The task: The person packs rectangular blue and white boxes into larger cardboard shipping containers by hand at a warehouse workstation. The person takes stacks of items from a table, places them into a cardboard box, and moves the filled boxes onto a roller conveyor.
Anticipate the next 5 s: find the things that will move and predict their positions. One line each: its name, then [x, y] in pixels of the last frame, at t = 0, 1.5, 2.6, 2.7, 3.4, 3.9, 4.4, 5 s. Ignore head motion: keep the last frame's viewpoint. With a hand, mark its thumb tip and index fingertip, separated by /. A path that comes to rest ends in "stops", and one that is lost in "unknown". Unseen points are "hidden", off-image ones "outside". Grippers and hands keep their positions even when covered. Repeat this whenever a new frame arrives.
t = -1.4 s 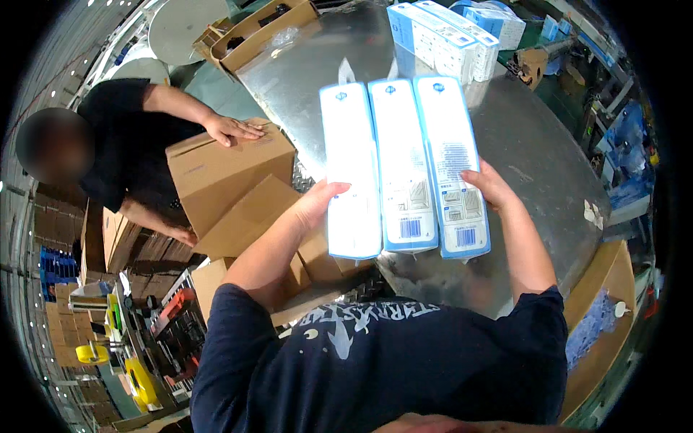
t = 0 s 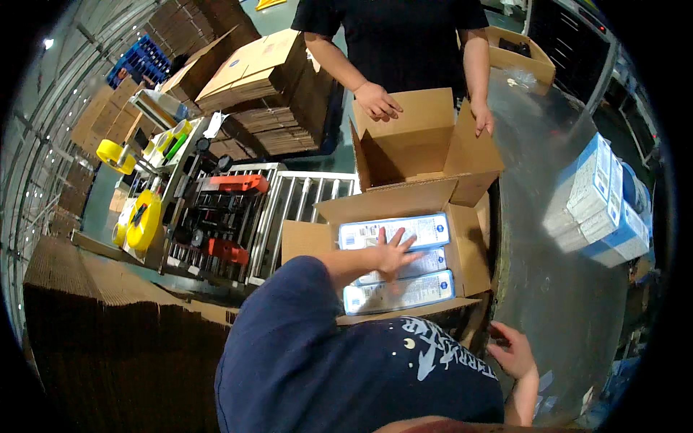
bunch of three blue and white packs: [395, 264] [455, 257] [455, 257] [455, 257] hidden hidden hidden hidden
bunch of three blue and white packs: [609, 200] [575, 211] [543, 302] [552, 290] [398, 271] [402, 267] [400, 282] [400, 282]
left hand: [393, 290]/[421, 252] [512, 233]/[516, 212] [533, 303]/[529, 286] [537, 297]/[535, 269] [377, 273]/[379, 243] [360, 312]/[379, 299] [350, 295]/[356, 278] [435, 272]/[436, 256]
right hand: [489, 349]/[494, 324] [595, 217]/[605, 213] [577, 335]/[563, 326] [586, 330]/[573, 318] unknown

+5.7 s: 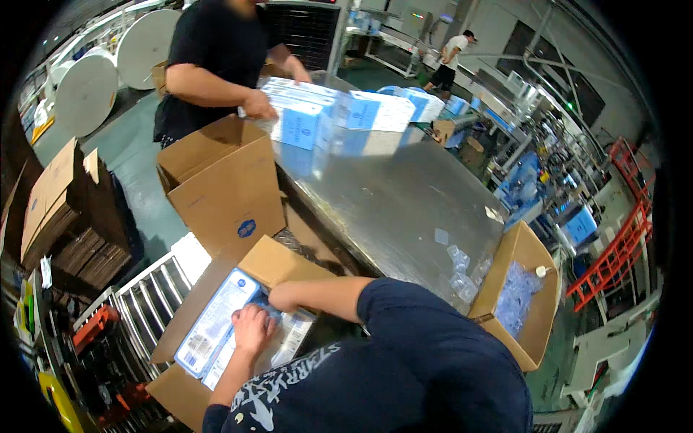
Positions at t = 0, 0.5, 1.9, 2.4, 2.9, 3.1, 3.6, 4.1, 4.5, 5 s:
bunch of three blue and white packs: [240, 333] [231, 345] hidden hidden hidden hidden hidden hidden hidden hidden
brown cardboard shipping box: [236, 330] [232, 336] [188, 310] [110, 340] [101, 347] [98, 356] [77, 381] hidden hidden hidden
brown cardboard shipping box: hidden hidden hidden hidden hidden hidden hidden hidden outside [189, 322]
left hand: [274, 324]/[269, 318] [177, 425]/[160, 428] [154, 308]/[140, 304] [116, 334]/[98, 327] [117, 353]/[99, 341] [107, 352]/[97, 346] unknown
right hand: [292, 309]/[287, 308] [261, 297]/[259, 292] [228, 299]/[237, 282] [130, 318]/[135, 296] [254, 338]/[252, 336] [296, 319]/[296, 314] [299, 313]/[295, 311] [323, 293]/[317, 289] [302, 308]/[264, 267] [286, 342]/[244, 320]

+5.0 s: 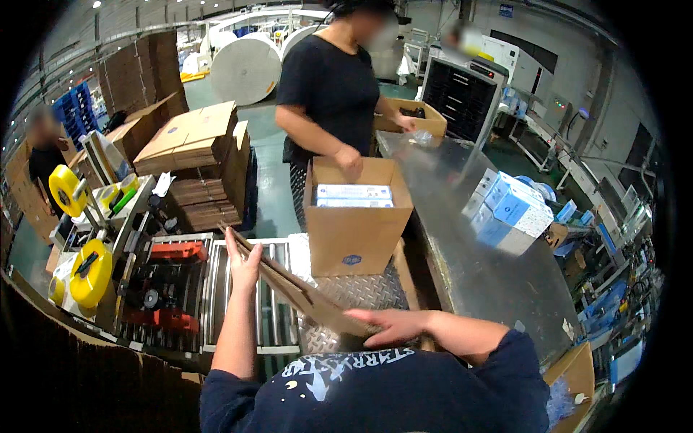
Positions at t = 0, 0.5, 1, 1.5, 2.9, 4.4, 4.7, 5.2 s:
brown cardboard shipping box: [298, 290] [330, 283] [327, 291] [368, 288] [332, 311] [339, 276] stops
left hand: [257, 245]/[228, 227] [296, 295]/[298, 260] [302, 320]/[298, 281] [294, 326]/[294, 332] [281, 347]/[265, 330] [442, 271]/[444, 252] [445, 272]/[447, 253] [448, 269]/[449, 251]
right hand: [371, 341]/[348, 310] [381, 247]/[379, 231] [357, 231]/[353, 210] [434, 262]/[432, 251] [390, 326]/[398, 297] [518, 213]/[525, 198] [508, 205]/[510, 191] [527, 219]/[539, 213]

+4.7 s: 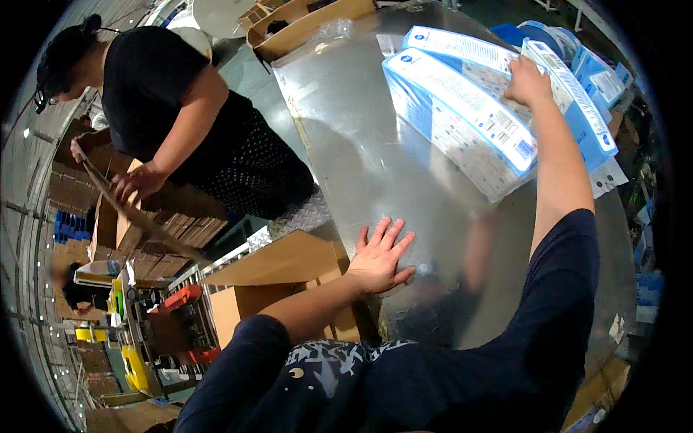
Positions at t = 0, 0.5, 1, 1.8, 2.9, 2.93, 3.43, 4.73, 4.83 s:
bunch of three blue and white packs: [493, 95] [524, 125] [499, 204] [402, 418] [321, 421] [327, 419] outside [286, 329] [287, 320]
left hand: [408, 270]/[410, 234] [412, 266]/[412, 229] [425, 177]/[423, 172] [410, 327]/[424, 284] [363, 318]/[376, 290] [365, 319]/[378, 290] [301, 339]/[317, 279] [291, 315]/[297, 290] [301, 298]/[308, 271]
right hand: [517, 97]/[514, 67] [563, 127]/[582, 107] [513, 172]/[535, 136] [527, 329]/[523, 309] [501, 284]/[496, 278] [508, 280]/[494, 278] [544, 279]/[515, 254] [541, 382]/[560, 374] [543, 379]/[554, 374]

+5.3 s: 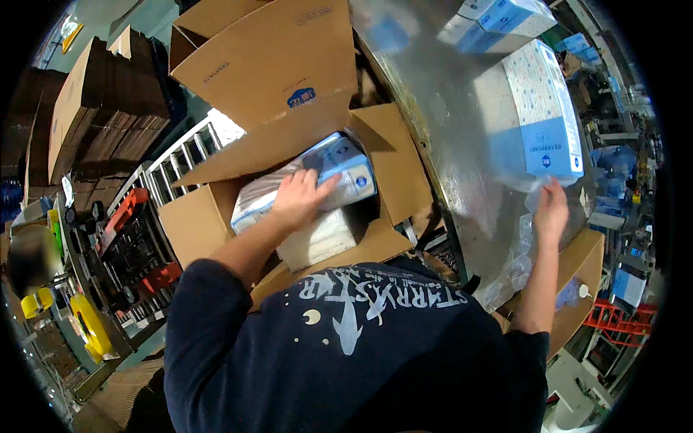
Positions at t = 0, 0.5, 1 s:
small clear plastic piece: [537, 193] [351, 200] hidden
left hand: [313, 207]/[338, 176] [314, 206]/[316, 152] [298, 172]/[302, 156]
right hand: [545, 191]/[547, 186] [353, 212]/[351, 204] [347, 152]/[347, 147]

